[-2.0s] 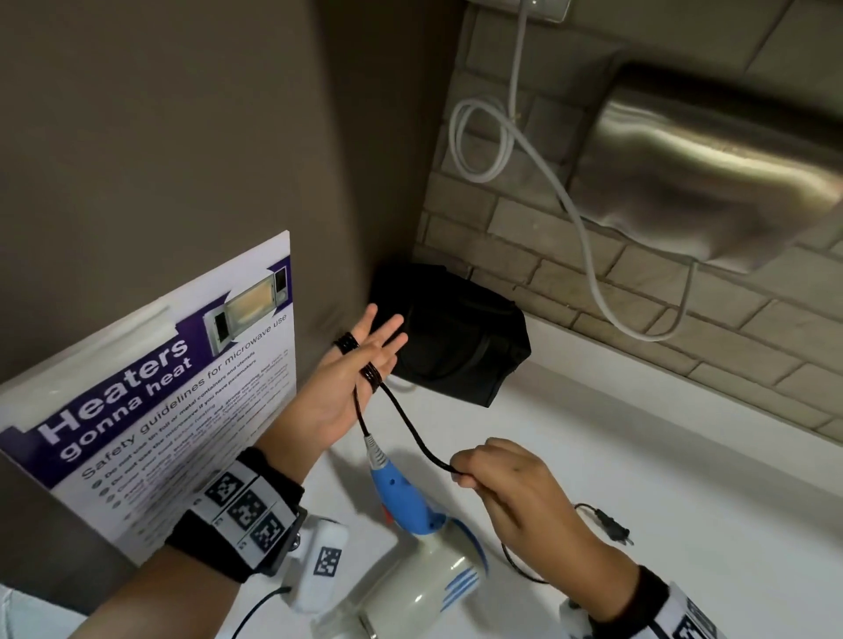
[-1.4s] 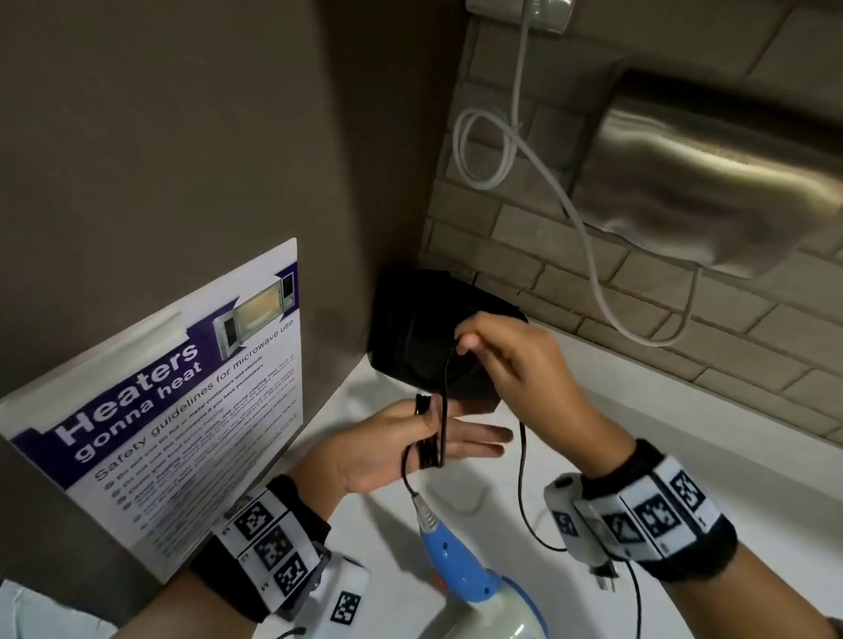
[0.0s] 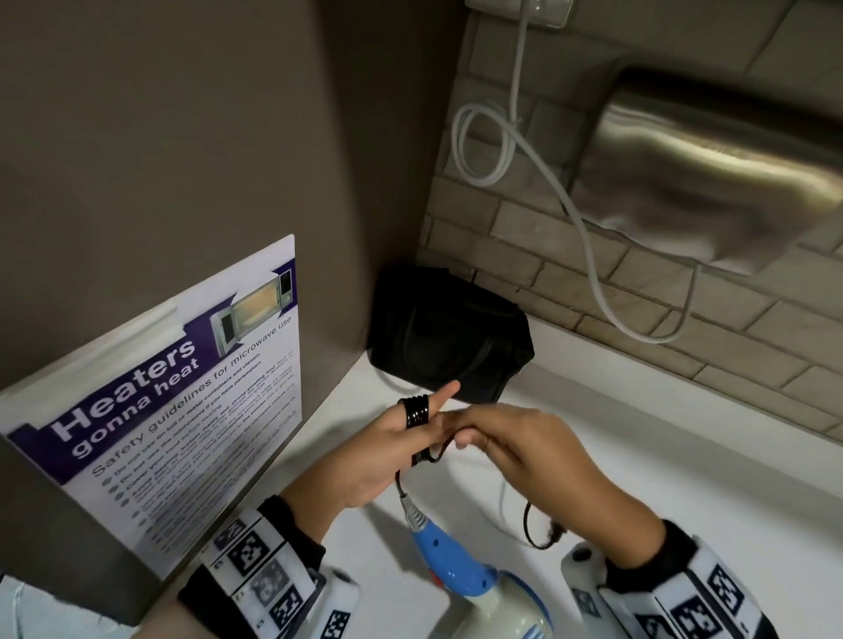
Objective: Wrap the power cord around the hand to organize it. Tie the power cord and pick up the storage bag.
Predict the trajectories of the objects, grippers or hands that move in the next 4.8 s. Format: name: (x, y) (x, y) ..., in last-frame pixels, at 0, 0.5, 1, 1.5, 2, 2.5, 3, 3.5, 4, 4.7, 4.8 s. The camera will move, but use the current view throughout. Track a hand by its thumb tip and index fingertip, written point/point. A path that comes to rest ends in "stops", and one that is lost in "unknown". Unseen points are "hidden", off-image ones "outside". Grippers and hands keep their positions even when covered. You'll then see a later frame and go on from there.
black power cord: (419, 419) (430, 445) (425, 437) (404, 414) (384, 415) (412, 450) (410, 449) (386, 415) (412, 449) (384, 435) (392, 434)
blue and white hair dryer: (482, 592) (483, 594) (478, 595) (473, 585) (470, 581) (475, 587) (462, 586) (471, 573) (476, 586) stops
left hand: (454, 414)/(460, 391) (464, 445)/(502, 442) (460, 424)/(482, 391) (435, 410)/(440, 368) (409, 406)/(407, 373) (437, 445)/(473, 431) (440, 438)/(474, 435) (405, 398)/(412, 379) (433, 417)/(459, 432) (399, 390)/(424, 406) (404, 388)/(426, 412)
right hand: (458, 437)/(449, 443) (434, 377)/(440, 404) unknown

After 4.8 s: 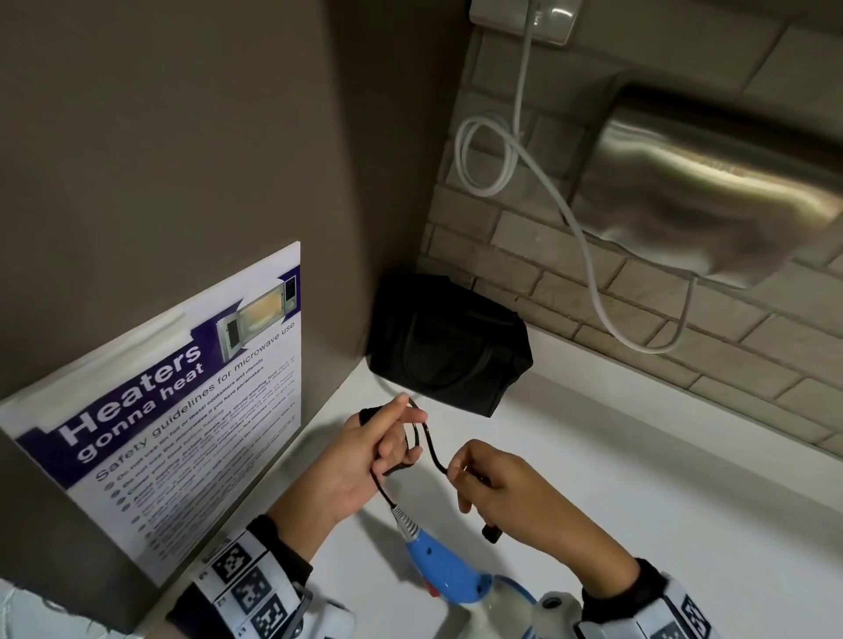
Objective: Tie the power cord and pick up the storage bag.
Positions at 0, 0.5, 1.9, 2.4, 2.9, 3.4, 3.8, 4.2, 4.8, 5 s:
black power cord: (393, 441) (410, 470) (435, 460) (437, 455) (440, 459) (426, 448) stops
blue and white hair dryer: (478, 593) (473, 601) (480, 602) (482, 602) (489, 606) (486, 599) (482, 596) (479, 592) (482, 598) (483, 599)
left hand: (405, 395)/(426, 419) (429, 428)/(409, 476) (427, 428)/(435, 455) (422, 434)/(429, 457) (430, 443)/(441, 464) (403, 430)/(407, 454) (403, 429)/(407, 452) (409, 427)/(420, 450) (422, 433)/(451, 442) (426, 447)/(446, 448)
right hand: (452, 470)/(449, 482) (426, 469)/(413, 427) (446, 447)/(441, 462) (445, 440)/(440, 452) (450, 429)/(444, 449) (490, 409)/(472, 423) (528, 437)/(517, 451) (484, 424)/(473, 428) (451, 448)/(447, 432) (439, 461)/(432, 431)

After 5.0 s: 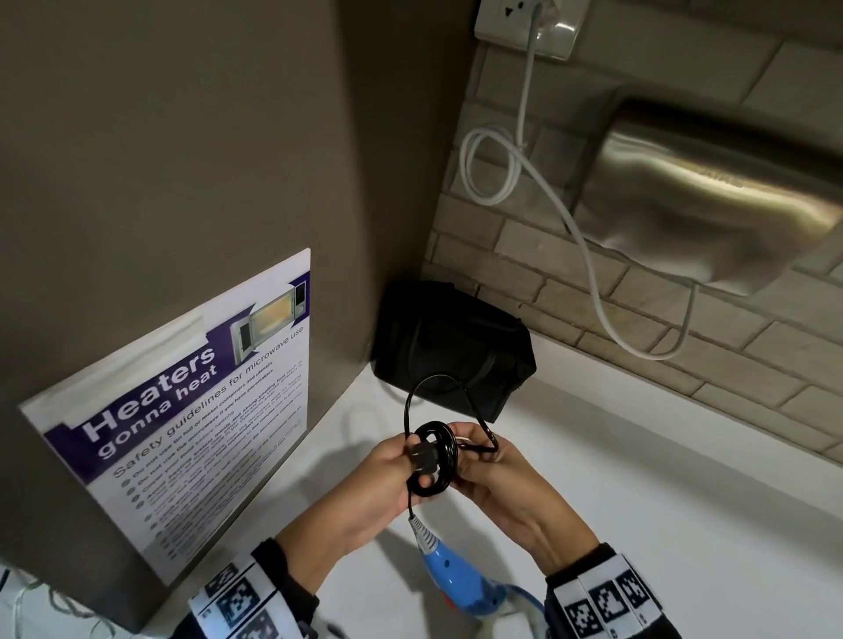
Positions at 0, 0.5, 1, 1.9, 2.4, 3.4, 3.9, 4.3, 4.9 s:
black power cord: (435, 456) (439, 457) (434, 454) (426, 457) (404, 437) (403, 433) (426, 447) (421, 444) (423, 438)
blue and white hair dryer: (487, 602) (486, 600) (485, 596) (484, 597) (466, 580) (463, 578) (472, 585) stops
left hand: (430, 451)/(450, 452) (424, 433)/(449, 449) (428, 447)/(442, 447) (405, 433)/(428, 448) (383, 417)/(395, 437) (383, 413)/(406, 429) (407, 411)/(420, 443) (402, 406)/(406, 441) (398, 401)/(402, 436)
right hand: (444, 464)/(437, 435) (443, 463)/(438, 455) (452, 459)/(438, 447) (449, 494)/(439, 430) (545, 490)/(513, 460) (482, 438)/(467, 468) (435, 430)/(439, 449) (487, 451)/(465, 466) (487, 472)/(464, 460)

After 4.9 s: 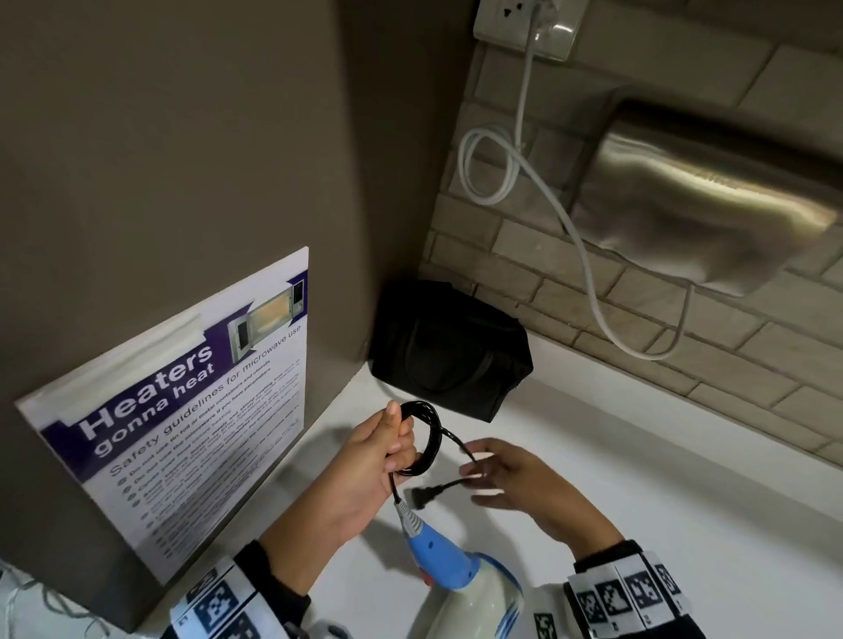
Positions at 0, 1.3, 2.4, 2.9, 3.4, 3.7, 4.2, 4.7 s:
black power cord: (420, 437) (421, 441) (430, 453) (405, 431) (410, 433) (394, 428) (399, 428) (399, 433)
left hand: (395, 400)/(400, 435) (397, 409)/(418, 424) (402, 419)/(422, 445) (378, 407)/(405, 414) (384, 408)/(411, 411) (366, 402)/(402, 407) (371, 400)/(404, 407) (393, 397)/(415, 411)
right hand: (484, 471)/(461, 459) (459, 441)/(452, 436) (426, 464)/(405, 459) (495, 477)/(468, 467) (429, 511)/(417, 467) (440, 462)/(425, 491) (447, 454)/(439, 481) (407, 451)/(415, 469)

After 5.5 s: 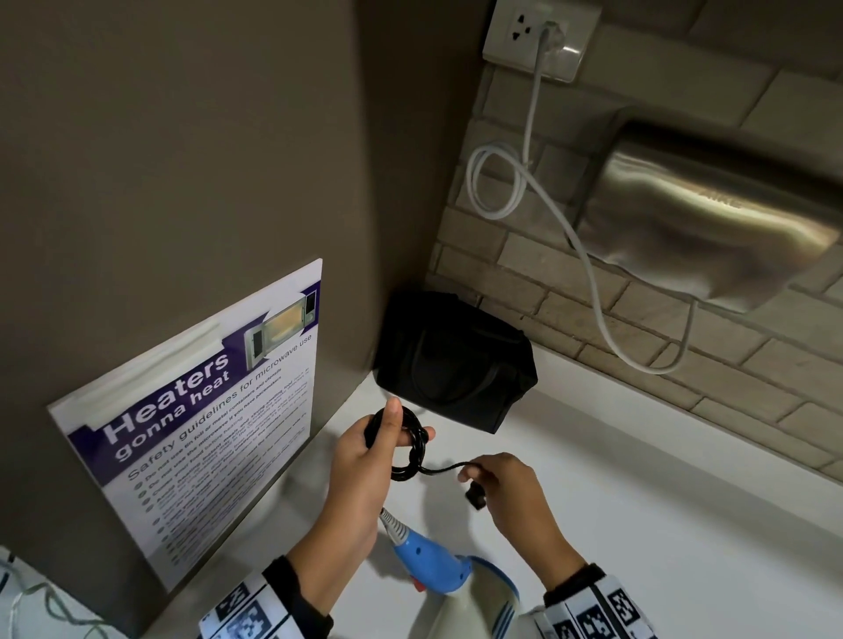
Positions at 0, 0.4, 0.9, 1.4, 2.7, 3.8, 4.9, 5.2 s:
black power cord: (402, 444) (419, 452) (421, 448) (441, 453) (409, 446) (382, 438) (407, 450) (406, 452)
blue and white hair dryer: (461, 582) (474, 593) (473, 594) (469, 596) (479, 593) (467, 587) (486, 599) (487, 602)
left hand: (392, 396)/(415, 421) (408, 407)/(428, 428) (405, 407)/(425, 421) (421, 419)/(441, 432) (403, 411)/(413, 424) (385, 406)/(391, 413) (416, 411)/(420, 425) (414, 413)/(419, 423)
right hand: (471, 472)/(459, 489) (450, 455)/(434, 445) (431, 471)/(427, 463) (425, 471)/(424, 463) (437, 487)/(419, 449) (480, 501)/(434, 521) (466, 469)/(451, 450) (458, 476)/(447, 445)

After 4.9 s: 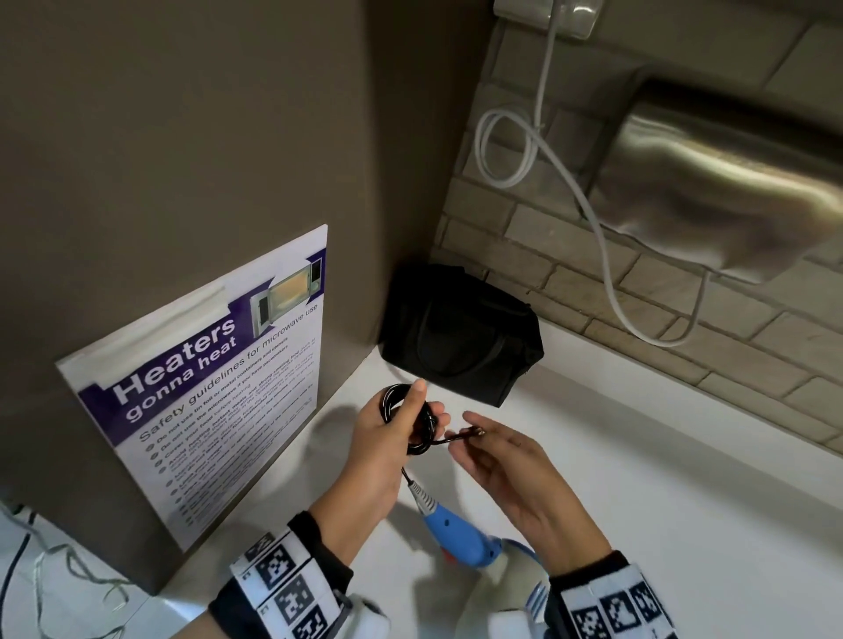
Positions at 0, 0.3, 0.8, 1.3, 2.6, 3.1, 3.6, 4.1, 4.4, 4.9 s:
black power cord: (414, 419) (413, 421) (423, 423) (438, 436) (459, 425) (460, 424) (477, 424) (465, 434) (463, 444) (476, 464)
blue and white hair dryer: (491, 560) (492, 562) (489, 561) (513, 579) (515, 575) (515, 574) (508, 567) (511, 575) (516, 584) (515, 587)
left hand: (422, 381)/(427, 395) (421, 382)/(425, 393) (427, 386)/(429, 396) (444, 403)/(436, 415) (439, 411)/(445, 401) (444, 406)/(452, 409) (471, 426)/(465, 403) (440, 408)/(434, 409) (420, 384)/(421, 389) (479, 435)/(493, 420)
right hand: (472, 438)/(458, 420) (464, 445)/(453, 415) (443, 446)/(424, 431) (448, 425)/(437, 437) (470, 425)/(454, 422) (479, 421)/(452, 423) (492, 422)/(482, 422) (474, 439)/(465, 439) (476, 459)/(469, 463) (471, 428)/(458, 420)

